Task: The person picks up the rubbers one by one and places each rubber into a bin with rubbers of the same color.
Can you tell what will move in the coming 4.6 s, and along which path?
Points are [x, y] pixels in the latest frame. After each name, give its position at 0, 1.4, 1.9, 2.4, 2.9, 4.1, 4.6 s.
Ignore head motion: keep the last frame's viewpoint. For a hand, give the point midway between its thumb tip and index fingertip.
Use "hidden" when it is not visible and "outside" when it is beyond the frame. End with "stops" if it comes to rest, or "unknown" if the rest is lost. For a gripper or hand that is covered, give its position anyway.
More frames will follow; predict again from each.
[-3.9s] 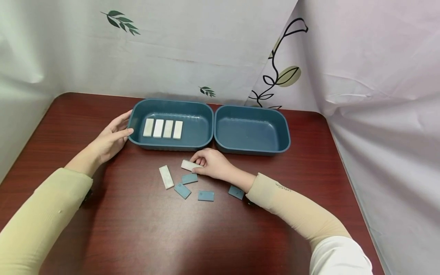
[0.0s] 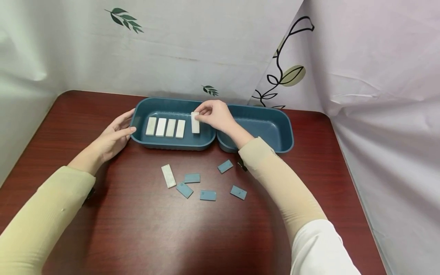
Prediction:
white rectangular eraser: [195, 123] [191, 126] [190, 128] stops
right hand: [191, 115] [187, 118] [186, 120] [186, 120] [186, 120] [187, 122] [185, 125]

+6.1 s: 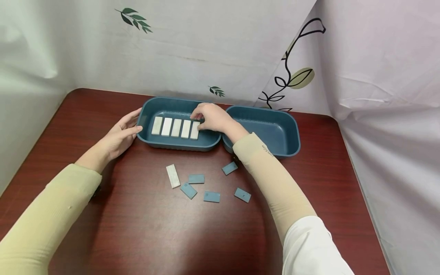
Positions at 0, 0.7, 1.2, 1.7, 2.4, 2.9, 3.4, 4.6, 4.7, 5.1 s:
right hand: [189, 123] [184, 122] [173, 134] [163, 153] [161, 174] stops

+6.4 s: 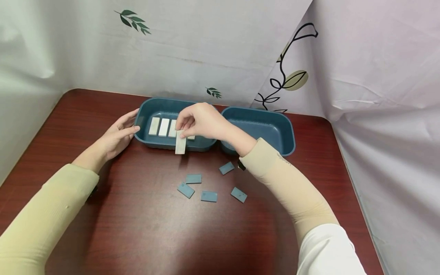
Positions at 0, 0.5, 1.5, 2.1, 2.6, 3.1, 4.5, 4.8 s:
white rectangular eraser: [181, 142] [190, 132] [201, 130] stops
right hand: [174, 135] [184, 124] [197, 122] [197, 122] [196, 121] [196, 122] [194, 133] [194, 135]

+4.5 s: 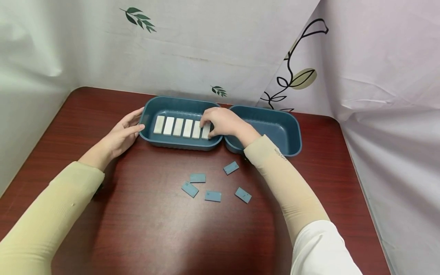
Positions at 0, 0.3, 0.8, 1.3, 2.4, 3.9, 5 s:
right hand: [199, 132] [199, 134] [199, 133] [198, 131] [196, 129] [288, 115] [298, 136]

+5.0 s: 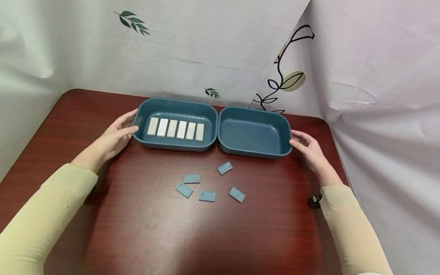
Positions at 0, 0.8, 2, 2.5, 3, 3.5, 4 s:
left hand: [133, 117] [133, 117] [127, 132] [127, 145] [141, 158] [163, 171] [175, 182]

